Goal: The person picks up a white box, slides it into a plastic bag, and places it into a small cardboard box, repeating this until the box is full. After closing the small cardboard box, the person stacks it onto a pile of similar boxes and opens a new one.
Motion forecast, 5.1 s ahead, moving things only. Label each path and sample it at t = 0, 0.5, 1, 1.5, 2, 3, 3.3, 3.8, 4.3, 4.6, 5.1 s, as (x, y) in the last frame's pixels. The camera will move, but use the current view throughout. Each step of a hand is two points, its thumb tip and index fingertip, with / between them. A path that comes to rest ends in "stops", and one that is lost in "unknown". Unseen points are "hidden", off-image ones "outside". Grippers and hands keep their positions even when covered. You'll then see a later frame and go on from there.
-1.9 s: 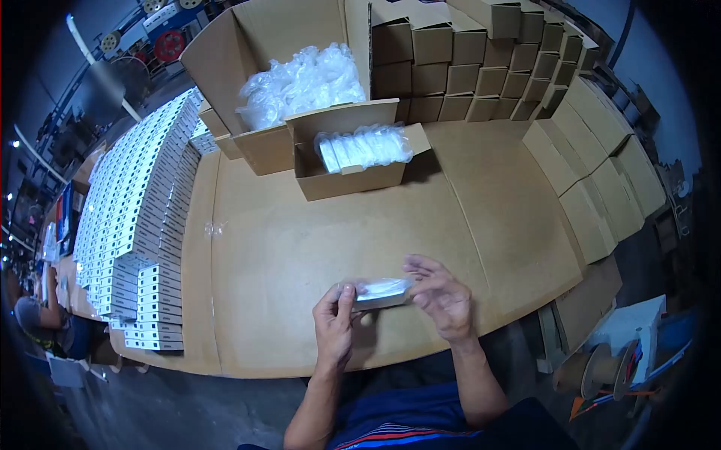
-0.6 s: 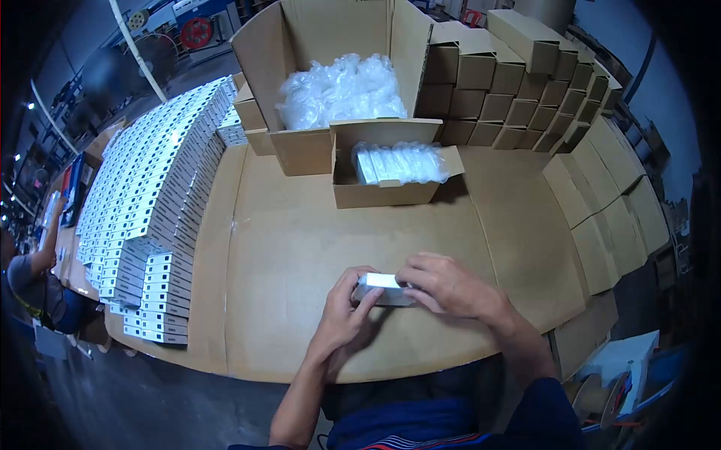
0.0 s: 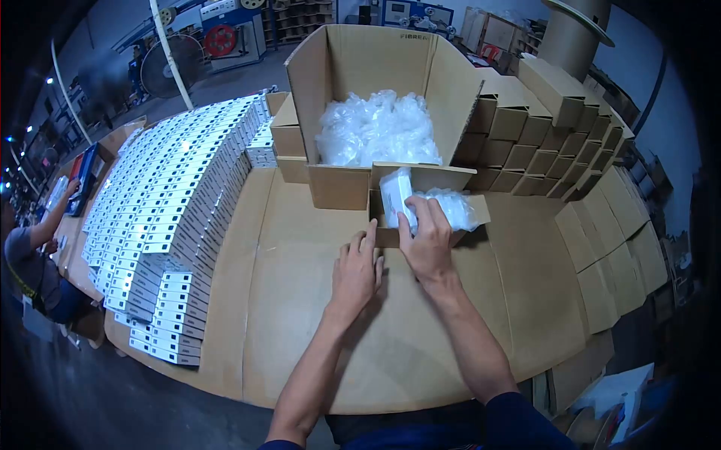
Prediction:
small white box with logo: (178, 277) (178, 277) (178, 277) (178, 277) (180, 271) (412, 130) (416, 123) (402, 117) (418, 108) (424, 102) (458, 167)
clear plastic bag: hidden hidden hidden hidden hidden hidden (371, 110) (372, 114) (380, 88) (378, 101) (449, 233)
left hand: (380, 259)/(371, 221) (375, 261)/(370, 223) (336, 283)/(317, 240) (168, 278)/(148, 250) (167, 294)/(156, 275) (348, 133)/(343, 116) (366, 109)/(358, 90) (350, 101)/(344, 89) (382, 130)/(369, 116) (343, 115)/(334, 100) (427, 238)/(418, 232)
right hand: (402, 216)/(409, 205) (393, 216)/(396, 211) (382, 238)/(402, 207) (196, 257)/(164, 233) (200, 260)/(163, 227) (408, 141)/(400, 130) (395, 128)/(407, 111) (398, 116)/(397, 122) (413, 97)/(405, 104) (419, 98)/(413, 107) (462, 204)/(467, 190)

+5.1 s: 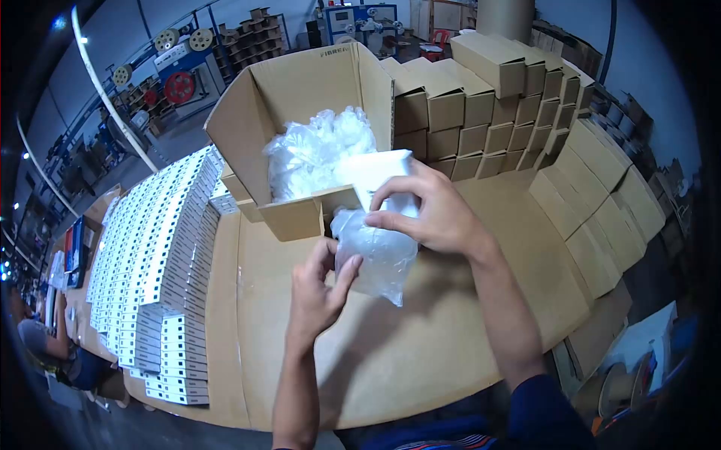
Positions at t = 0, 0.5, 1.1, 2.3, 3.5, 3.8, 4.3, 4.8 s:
small white box with logo: (381, 180) (436, 321) (440, 339) (446, 333) (426, 341) (411, 345) (403, 344) (392, 342)
clear plastic bag: (374, 252) (402, 355) (423, 371) (405, 359) (400, 372) (406, 372) (407, 374) (396, 365)
left hand: (358, 260)/(349, 255) (373, 347)/(375, 355) (415, 362)/(403, 357) (416, 376)/(398, 357) (415, 375)/(397, 361) (420, 381)/(393, 354) (378, 357)/(379, 357) (365, 355)/(367, 353)
right hand: (370, 226)/(380, 207) (430, 341)/(423, 341) (433, 360)/(432, 356) (451, 348)/(437, 340) (440, 338)/(447, 328) (428, 335)/(421, 335) (415, 334)/(405, 324) (422, 348)/(420, 340)

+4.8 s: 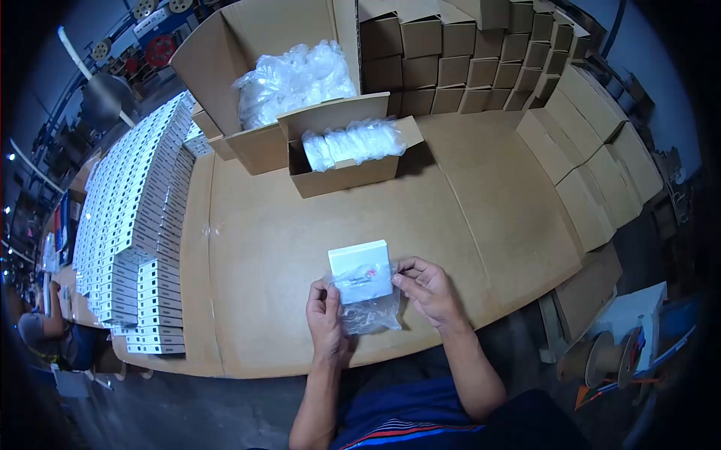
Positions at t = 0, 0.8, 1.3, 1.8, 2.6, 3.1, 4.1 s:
small white box with logo: (360, 272) (371, 288) (371, 295) (374, 289) (370, 288) (370, 295) (334, 233)
clear plastic bag: (366, 299) (368, 296) (368, 296) (374, 287) (369, 286) (365, 292) (334, 238)
left hand: (331, 287)/(334, 286) (336, 299)/(330, 295) (336, 302)/(319, 292) (332, 289)/(316, 275) (335, 278)/(350, 278) (330, 282)/(336, 270) (308, 236)/(306, 216)
right hand: (394, 280)/(392, 270) (405, 280)/(402, 275) (410, 282)/(406, 273) (383, 297)/(387, 269) (404, 280)/(393, 269) (379, 305)/(376, 283) (361, 240)/(358, 222)

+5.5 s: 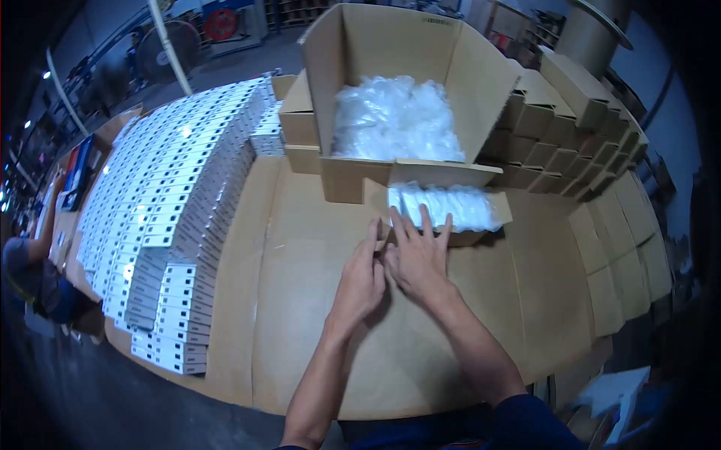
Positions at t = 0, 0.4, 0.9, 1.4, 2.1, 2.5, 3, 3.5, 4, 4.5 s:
small white box with logo: (181, 269) (181, 269) (173, 259) (201, 282) (452, 162) (456, 117) (439, 119) (444, 119) (458, 114) (480, 197)
clear plastic bag: hidden hidden hidden hidden (392, 99) (398, 78) (408, 101) (408, 107) (410, 101) (464, 234)
left hand: (376, 260)/(374, 220) (220, 284)/(203, 258) (170, 281)/(157, 258) (201, 319)/(186, 304) (382, 104)/(380, 78) (383, 67)/(372, 68) (388, 84)/(379, 97) (392, 84)/(393, 96) (368, 70)/(349, 69) (458, 200)/(450, 198)
right hand: (393, 249)/(396, 210) (308, 256)/(291, 212) (207, 251)/(175, 225) (211, 264)/(191, 215) (452, 182)/(443, 164) (446, 122)/(446, 102) (423, 106)/(420, 115) (434, 108)/(434, 113) (446, 105)/(449, 110) (494, 224)/(482, 212)

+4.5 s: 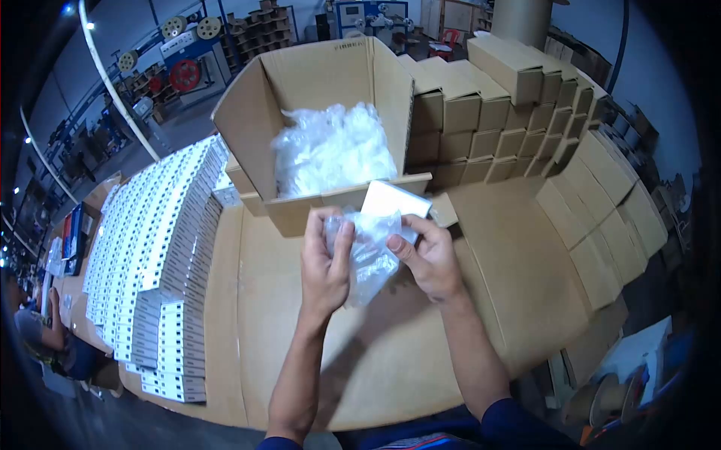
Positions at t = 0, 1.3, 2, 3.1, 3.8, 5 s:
small white box with logo: (394, 210) (439, 350) (433, 354) (441, 355) (432, 339) (409, 349)
clear plastic bag: (365, 252) (397, 361) (417, 378) (402, 360) (403, 373) (406, 374)
left hand: (348, 224)/(345, 222) (387, 359)/(384, 360) (416, 371)/(417, 365) (415, 378)/(392, 352) (413, 385)/(393, 366) (413, 381)/(394, 361)
right hand: (388, 237)/(382, 228) (450, 350)/(424, 347) (422, 372)/(428, 365) (438, 372)/(431, 362) (444, 339)/(460, 319) (429, 333)/(411, 332)

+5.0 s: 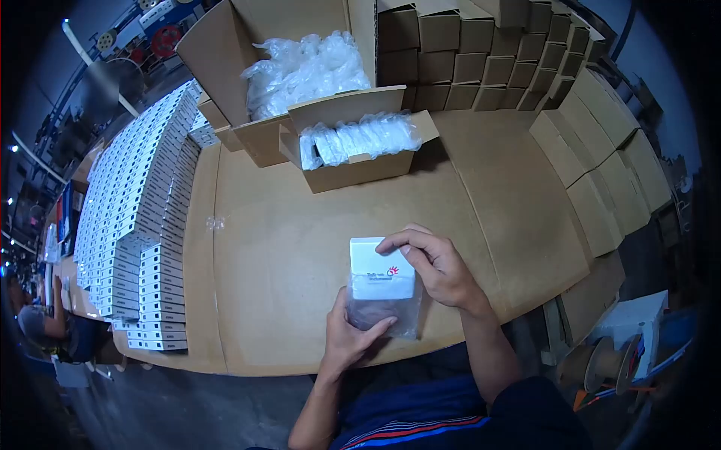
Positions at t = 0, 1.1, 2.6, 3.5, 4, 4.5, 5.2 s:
small white box with logo: (382, 269) (368, 288) (371, 287) (376, 289) (334, 219) (302, 135) (310, 153)
clear plastic bag: (384, 305) (371, 300) (370, 283) (371, 291) (332, 220) (301, 132) (309, 151)
left hand: (392, 313)/(370, 289) (328, 296)/(338, 270) (340, 280)/(356, 279) (368, 298)/(365, 286) (332, 249)/(306, 203) (334, 185)/(297, 138) (329, 174)/(307, 139)
right hand: (404, 250)/(383, 248) (405, 276)/(399, 270) (408, 284)/(407, 269) (388, 290)/(391, 270) (360, 228)/(358, 207) (308, 147)/(306, 126) (299, 183)/(313, 144)

